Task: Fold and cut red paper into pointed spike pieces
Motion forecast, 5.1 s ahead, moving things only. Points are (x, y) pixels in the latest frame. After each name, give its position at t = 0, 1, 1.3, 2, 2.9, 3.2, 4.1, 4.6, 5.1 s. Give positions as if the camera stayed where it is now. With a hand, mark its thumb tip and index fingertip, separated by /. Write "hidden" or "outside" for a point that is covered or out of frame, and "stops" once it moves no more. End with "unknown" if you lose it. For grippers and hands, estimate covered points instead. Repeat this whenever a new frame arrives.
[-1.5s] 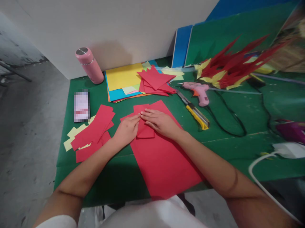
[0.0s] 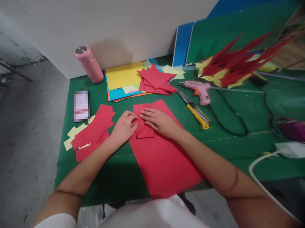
left hand: (134, 122)/(138, 119) (136, 121)/(138, 118) (136, 121)/(139, 119) (142, 127)/(137, 123) (141, 127)/(148, 125) (141, 127)/(151, 124) (141, 127)/(147, 126) (141, 127)/(146, 129) (142, 127)/(146, 130)
right hand: (145, 122)/(137, 117) (145, 122)/(138, 117) (145, 122)/(138, 117) (149, 126)/(147, 117) (149, 128)/(147, 117) (153, 123)/(154, 125) (154, 109)/(147, 106) (153, 114)/(148, 102) (149, 117)/(151, 96)

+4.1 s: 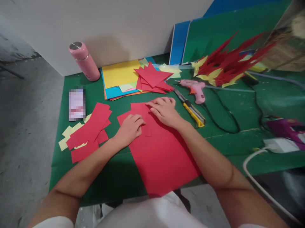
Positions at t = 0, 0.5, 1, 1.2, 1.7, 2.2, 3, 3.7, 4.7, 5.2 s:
small creased red paper sheet: (142, 118) (142, 118) (142, 118) (144, 118) (139, 117) (138, 117) (141, 123) (140, 126) stops
left hand: (138, 125)/(144, 125) (138, 126)/(143, 127) (139, 126)/(143, 128) (139, 125)/(145, 126) (137, 116)/(139, 112) (138, 116)/(141, 111) (141, 120)/(139, 113) (139, 117)/(136, 117) stops
right hand: (150, 107)/(144, 104) (149, 113)/(145, 101) (146, 115)/(148, 94) (147, 113)/(146, 115) (150, 112)/(149, 106) (147, 120)/(150, 127) (146, 117)/(151, 120) (145, 119)/(147, 116) (144, 118)/(146, 119) (145, 118)/(146, 120)

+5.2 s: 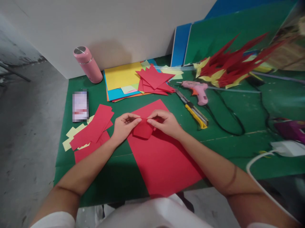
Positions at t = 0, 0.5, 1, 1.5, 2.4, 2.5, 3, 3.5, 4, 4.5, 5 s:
small creased red paper sheet: (143, 129) (145, 128) (142, 128) (141, 124) (143, 123) (143, 123) (141, 122) (138, 123) (140, 131) (126, 117) (135, 121)
left hand: (142, 119)/(138, 118) (144, 122)/(140, 119) (141, 118)/(137, 120) (138, 115)/(133, 118) (136, 115)/(132, 118) (136, 115)/(132, 119) (134, 114)/(129, 117) (133, 113)/(128, 116) (144, 121)/(141, 117) (123, 107)/(120, 111) (131, 111)/(129, 107)
right hand: (147, 119)/(148, 121) (148, 119)/(149, 121) (146, 120)/(149, 121) (149, 116)/(151, 118) (149, 114)/(153, 117) (149, 114)/(153, 117) (147, 116)/(154, 124) (146, 118)/(154, 126) (145, 123)/(153, 129) (147, 125)/(152, 132) (143, 126)/(139, 118)

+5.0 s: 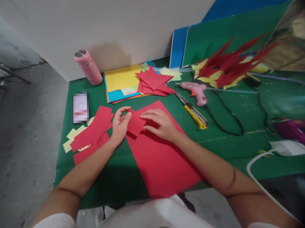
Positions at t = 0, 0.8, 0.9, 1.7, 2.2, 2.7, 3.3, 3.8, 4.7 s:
small creased red paper sheet: (135, 122) (145, 117) (148, 114) (153, 122) (149, 124) (149, 127) stops
left hand: (131, 112)/(129, 108) (140, 120)/(136, 109) (140, 121)/(136, 113) (146, 129)/(142, 123) (141, 132)/(145, 133) (123, 119)/(131, 123) (147, 131)/(147, 124) (149, 135)/(145, 119) (149, 135)/(145, 117)
right hand: (143, 127)/(139, 119) (155, 109)/(158, 117) (157, 107)/(160, 116) (162, 112)/(163, 117) (154, 117)/(160, 123) (158, 113)/(161, 117) (156, 113)/(156, 112) (155, 113)/(151, 113) (148, 124)/(144, 124)

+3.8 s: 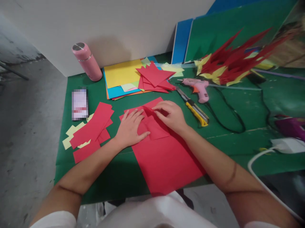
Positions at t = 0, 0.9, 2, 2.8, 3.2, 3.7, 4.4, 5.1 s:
left hand: (149, 132)/(146, 116) (150, 132)/(146, 114) (149, 133)/(145, 119) (148, 128)/(144, 118) (143, 121)/(143, 119) stops
right hand: (155, 110)/(152, 110) (149, 121)/(144, 122) (149, 123)/(145, 123) (148, 123)/(145, 122) (148, 123)/(145, 123) (148, 122)/(145, 123) (148, 123)/(145, 123) (148, 117)/(146, 120)

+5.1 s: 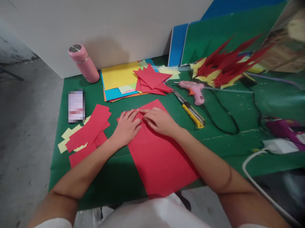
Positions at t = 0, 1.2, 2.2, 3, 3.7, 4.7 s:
left hand: (140, 125)/(140, 123) (140, 125)/(141, 123) (140, 125)/(141, 123) (133, 116)/(127, 109) (131, 115)/(125, 106) (132, 116)/(129, 108)
right hand: (146, 119)/(143, 122) (158, 116)/(154, 119) (151, 115)/(143, 114) (148, 115)/(142, 113) (148, 115)/(143, 113) (143, 119)/(140, 114)

